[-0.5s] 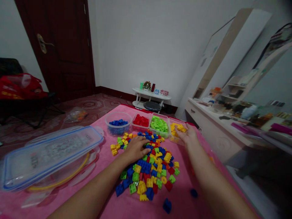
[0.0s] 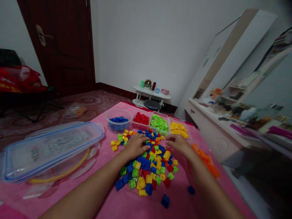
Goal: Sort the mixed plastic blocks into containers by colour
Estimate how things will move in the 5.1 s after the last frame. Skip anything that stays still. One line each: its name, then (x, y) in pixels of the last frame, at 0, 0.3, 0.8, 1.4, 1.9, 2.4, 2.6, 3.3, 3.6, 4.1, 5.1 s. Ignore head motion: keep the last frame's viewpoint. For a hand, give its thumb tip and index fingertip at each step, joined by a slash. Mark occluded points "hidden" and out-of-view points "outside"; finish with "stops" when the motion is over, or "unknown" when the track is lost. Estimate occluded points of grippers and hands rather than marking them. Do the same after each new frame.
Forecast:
small orange block: hidden hidden (148, 151) (144, 159) hidden hidden hidden hidden hidden hidden hidden
left hand: (150, 147)/(150, 140) (150, 147)/(150, 140) (148, 143)/(149, 139) (145, 138)/(149, 135) (153, 146)/(156, 139) (145, 144)/(142, 146) (142, 139)/(141, 141) (133, 133)/(134, 134) (139, 140)/(141, 139) (136, 160)/(139, 158) unknown
right hand: (167, 142)/(167, 140) (165, 152)/(163, 149) (149, 154)/(143, 150) (144, 162)/(138, 159) (193, 143)/(194, 140) (158, 145)/(157, 137) (152, 149)/(149, 140) (146, 154)/(143, 149) (163, 150)/(159, 146) (158, 162)/(154, 158) (157, 149)/(155, 143)

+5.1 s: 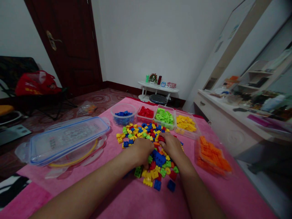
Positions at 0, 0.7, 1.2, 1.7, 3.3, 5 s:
handful of red blocks: (162, 139) (159, 132) (157, 131) hidden hidden hidden
handful of green blocks: hidden hidden hidden hidden (146, 134) (164, 112)
right hand: (161, 141)/(159, 136) (162, 129)/(162, 127) (155, 132)/(154, 127) (161, 131)/(156, 126) (179, 148)/(177, 147) (189, 120)/(189, 121)

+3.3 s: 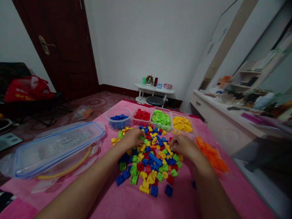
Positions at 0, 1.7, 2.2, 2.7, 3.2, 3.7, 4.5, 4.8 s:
handful of green blocks: (142, 137) (159, 114) hidden hidden hidden hidden hidden hidden
left hand: (143, 142)/(145, 138) (162, 107)/(159, 106) (144, 142)/(145, 131) (146, 145)/(148, 137) stops
right hand: (176, 150)/(174, 149) (184, 122)/(184, 122) (168, 138)/(167, 136) (165, 139)/(163, 139) (163, 133)/(163, 132) (151, 133)/(148, 129) (166, 131)/(167, 131) (177, 115)/(180, 110)

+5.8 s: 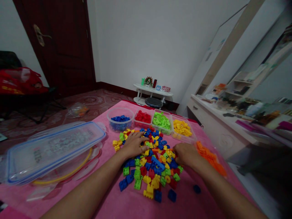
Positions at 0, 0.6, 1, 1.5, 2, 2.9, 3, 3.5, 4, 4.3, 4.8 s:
handful of yellow blocks: hidden hidden hidden hidden hidden (144, 135) (144, 134) (148, 140) (157, 137) (152, 147) (175, 130)
left hand: (149, 148)/(149, 140) (149, 148)/(149, 140) (148, 138)/(146, 139) (148, 139)/(146, 143) (147, 138)/(145, 142) (146, 135)/(146, 133) (147, 134)/(146, 134) (153, 140)/(150, 139) (148, 138)/(146, 139) (153, 135)/(154, 135) (148, 133)/(150, 134)
right hand: (180, 157)/(177, 155) (153, 132)/(155, 134) (148, 136)/(151, 139) (153, 112)/(154, 111) (149, 157)/(147, 148) (156, 147)/(150, 143) (155, 150)/(148, 144) (152, 146)/(153, 143) (157, 135)/(156, 137) (154, 133)/(149, 138) (177, 125)/(173, 124)

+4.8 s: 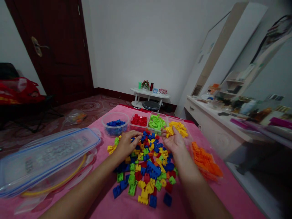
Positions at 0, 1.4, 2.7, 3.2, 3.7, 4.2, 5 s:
handful of green blocks: hidden (142, 156) (159, 122) hidden hidden hidden hidden
pile of mixed plastic blocks: (146, 164) (146, 164) (146, 164) (144, 160) (144, 156) (147, 155) (148, 159)
left hand: (142, 136)/(144, 136) (132, 151)/(136, 147) (140, 135)/(143, 133) (134, 130)/(136, 130) (122, 119)/(123, 118) (124, 121)/(126, 120) (139, 147)/(142, 146)
right hand: (171, 126)/(167, 125) (144, 157)/(142, 155) (167, 115)/(162, 116) (125, 200)/(118, 180) (127, 155)/(124, 148) (122, 149)/(123, 145) (156, 148)/(154, 141)

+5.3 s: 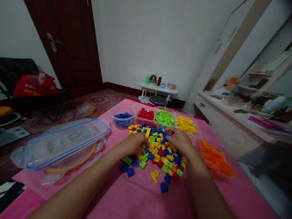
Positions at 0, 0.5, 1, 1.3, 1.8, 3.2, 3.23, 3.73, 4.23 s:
handful of blue blocks: hidden (157, 131) (159, 136) (167, 131) (149, 135) hidden hidden hidden hidden
left hand: (144, 152)/(149, 147) (152, 137)/(151, 136) (156, 135)/(151, 143) (156, 137)/(156, 134) (147, 127)/(152, 129) (164, 152)/(161, 153) (163, 150)/(158, 153) (154, 134)/(159, 132) (151, 127)/(153, 128)
right hand: (168, 137)/(165, 131) (161, 132)/(158, 129) (154, 138)/(152, 134) (158, 132)/(159, 128) (154, 132)/(152, 125) (168, 156)/(166, 150) (166, 156)/(166, 150) (166, 156)/(165, 150) (163, 150)/(157, 143)

